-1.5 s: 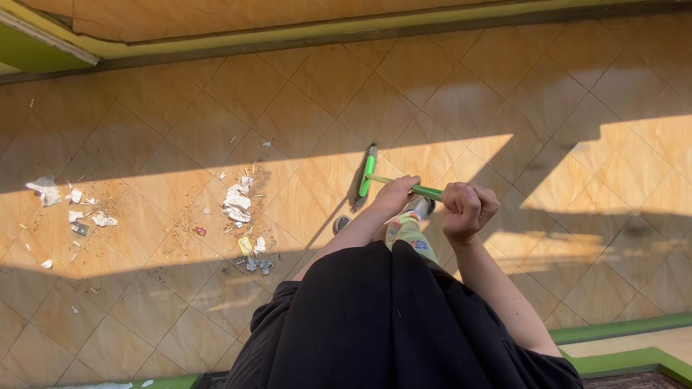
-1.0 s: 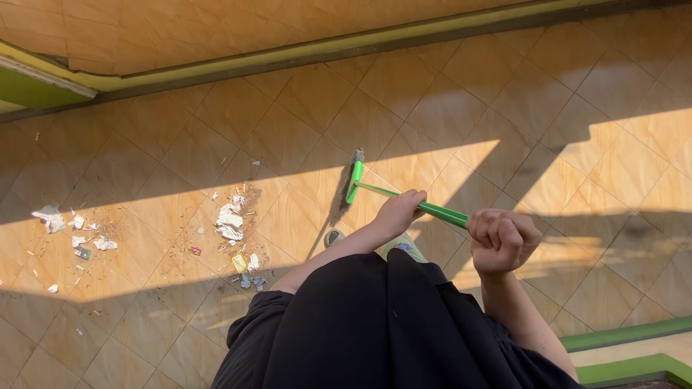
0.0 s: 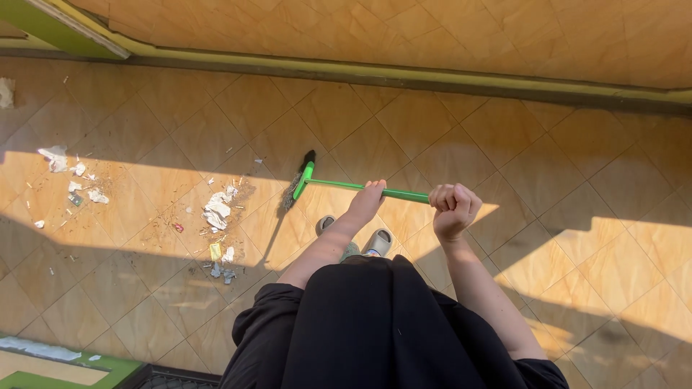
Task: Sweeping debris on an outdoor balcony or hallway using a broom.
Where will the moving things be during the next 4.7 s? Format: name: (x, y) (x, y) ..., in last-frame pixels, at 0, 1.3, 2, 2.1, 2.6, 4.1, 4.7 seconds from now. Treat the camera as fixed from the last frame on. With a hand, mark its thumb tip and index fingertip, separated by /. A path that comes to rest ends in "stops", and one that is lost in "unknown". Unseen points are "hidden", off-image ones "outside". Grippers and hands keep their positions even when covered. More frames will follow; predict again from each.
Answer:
green broom: (337, 185) (228, 123) (240, 129) (220, 128) (191, 100) (227, 98) (165, 107)
left hand: (385, 192)/(383, 187) (294, 133)/(290, 126) (289, 134)/(289, 128) (273, 129)/(270, 125) (253, 100)/(251, 95) (271, 89)/(267, 93) (230, 102)/(227, 99)
right hand: (458, 188)/(457, 208) (296, 75)/(308, 98) (222, 84)/(242, 99) (228, 72)/(249, 89) (235, 25)/(257, 42) (203, 39)/(228, 47) (195, 22)/(219, 35)

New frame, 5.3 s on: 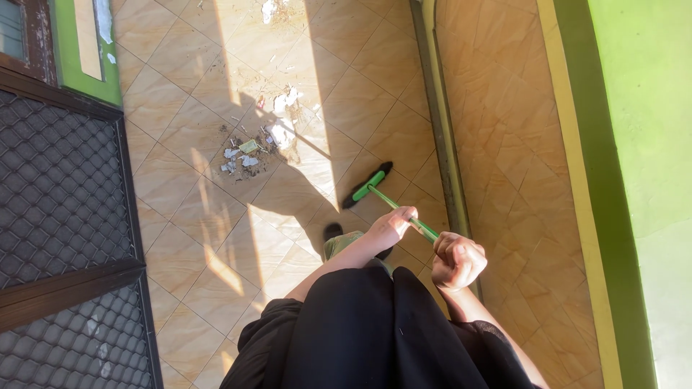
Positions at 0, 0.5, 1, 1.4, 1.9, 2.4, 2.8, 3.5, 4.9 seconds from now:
green broom: (385, 199) (362, 132) (407, 152) (361, 92) (391, 108) (370, 73) (356, 44) (412, 28) (409, 0)
left hand: (413, 218)/(412, 218) (401, 177)/(403, 171) (422, 182)/(423, 181) (392, 133)/(397, 129) (417, 159)/(421, 153) (397, 114)/(399, 110) (392, 92)/(395, 87) (433, 71)/(437, 65) (444, 44)/(446, 39)
right hand: (463, 248)/(453, 263) (455, 205)/(452, 224) (424, 136)/(418, 154) (444, 117)/(439, 143) (452, 105)/(449, 137) (431, 66)/(430, 93) (466, 53)/(462, 79) (520, 0)/(513, 34) outside

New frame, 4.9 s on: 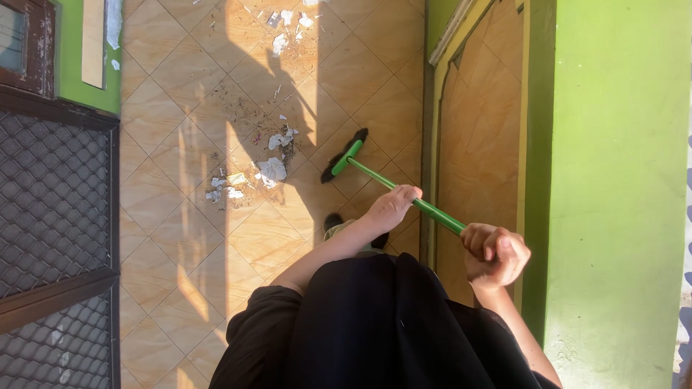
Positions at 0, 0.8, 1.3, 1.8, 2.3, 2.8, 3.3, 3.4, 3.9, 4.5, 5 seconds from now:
green broom: (374, 175) (376, 106) (401, 100) (348, 54) (372, 45) (343, 14) outside outside outside outside outside
left hand: (412, 199)/(415, 195) (399, 137)/(403, 131) (427, 139)/(429, 136) (384, 89)/(382, 86) (400, 94)/(404, 85) (376, 56)/(379, 48) (443, 34)/(443, 28) (448, 36)/(447, 32) (414, 3)/outside outside outside
right hand: (507, 239)/(492, 259) (456, 117)/(452, 142) (458, 82)/(455, 117) (423, 28)/(424, 61) (438, 11)/(436, 48) outside/(432, 14) outside outside outside outside outside

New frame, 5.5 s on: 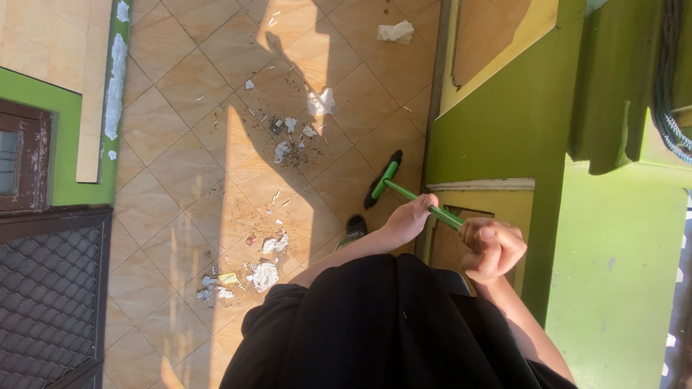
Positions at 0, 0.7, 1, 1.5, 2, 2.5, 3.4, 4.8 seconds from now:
green broom: (402, 191) (360, 139) (402, 122) (421, 73) (404, 35) (425, 41) (363, 81) (300, 311)
left hand: (428, 210)/(430, 205) (392, 161)/(397, 155) (429, 155)/(436, 145) (447, 93)/(449, 83) (437, 70)/(442, 55) (452, 66)/(449, 59) (394, 94)/(392, 87) (330, 266)/(323, 260)
right hand: (494, 228)/(485, 226) (461, 159)/(463, 180) (513, 138)/(507, 162) (508, 10)/(509, 42) outside/(542, 13) outside/(481, 4) (407, 14)/(422, 38) (310, 264)/(331, 260)

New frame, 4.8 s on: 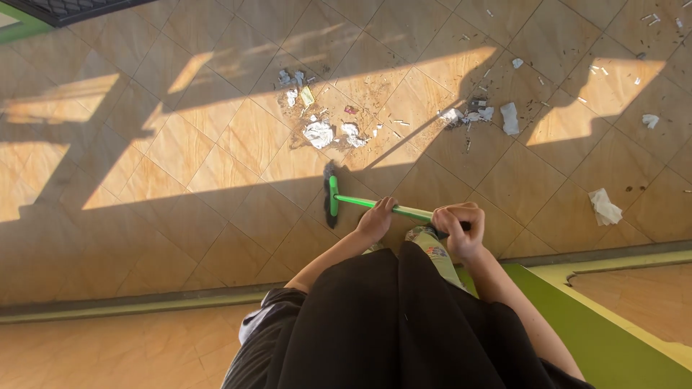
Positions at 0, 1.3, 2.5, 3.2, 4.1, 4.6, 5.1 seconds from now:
green broom: (358, 201) (339, 172) (340, 129) (275, 159) (278, 159) (339, 114) (228, 165)
large crumpled white tissue: (318, 134) (318, 134) (301, 101) (343, 100) stops
small crumpled white paper scraps: (354, 134) (306, 135) (331, 99) (403, 106) stops
left hand: (390, 213)/(396, 204) (381, 174)/(383, 164) (381, 138)/(381, 127) (322, 163)/(325, 154) (330, 168)/(330, 155) (386, 123)/(382, 114) (298, 167)/(291, 148)
right hand: (444, 212)/(454, 233) (380, 157)/(393, 181) (360, 102)/(378, 123) (335, 125)/(351, 139) (356, 126)/(376, 135) (361, 78)/(385, 96) (287, 115)/(315, 123)

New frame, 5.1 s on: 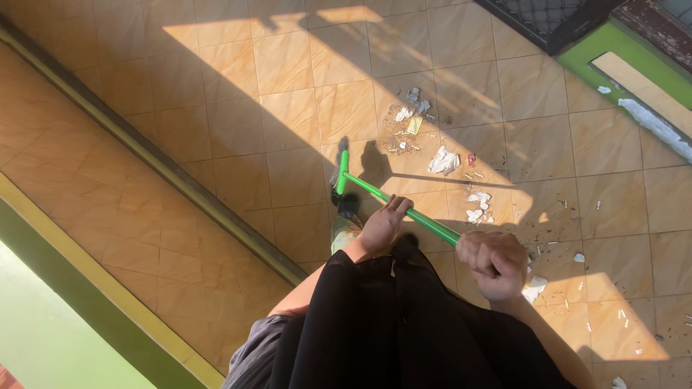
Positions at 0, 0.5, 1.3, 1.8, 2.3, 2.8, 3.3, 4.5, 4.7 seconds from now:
green broom: (368, 188) (298, 156) (252, 123) (285, 126) (261, 116) (253, 144) (282, 93) (221, 27) (197, 12)
left hand: (399, 221)/(411, 206) (335, 179)/(341, 174) (296, 157)/(303, 146) (330, 155)/(336, 146) (315, 151)/(318, 139) (298, 159)/(303, 149) (324, 113)/(324, 104) (272, 65)/(275, 56) (247, 71)/(253, 56)
right hand: (486, 254)/(493, 272) (375, 175)/(381, 192) (310, 138)/(324, 159) (342, 119)/(349, 145) (297, 114)/(308, 136) (314, 128)/(326, 139) (287, 83)/(303, 92) outside/(216, 14) (195, 12)/(203, 23)

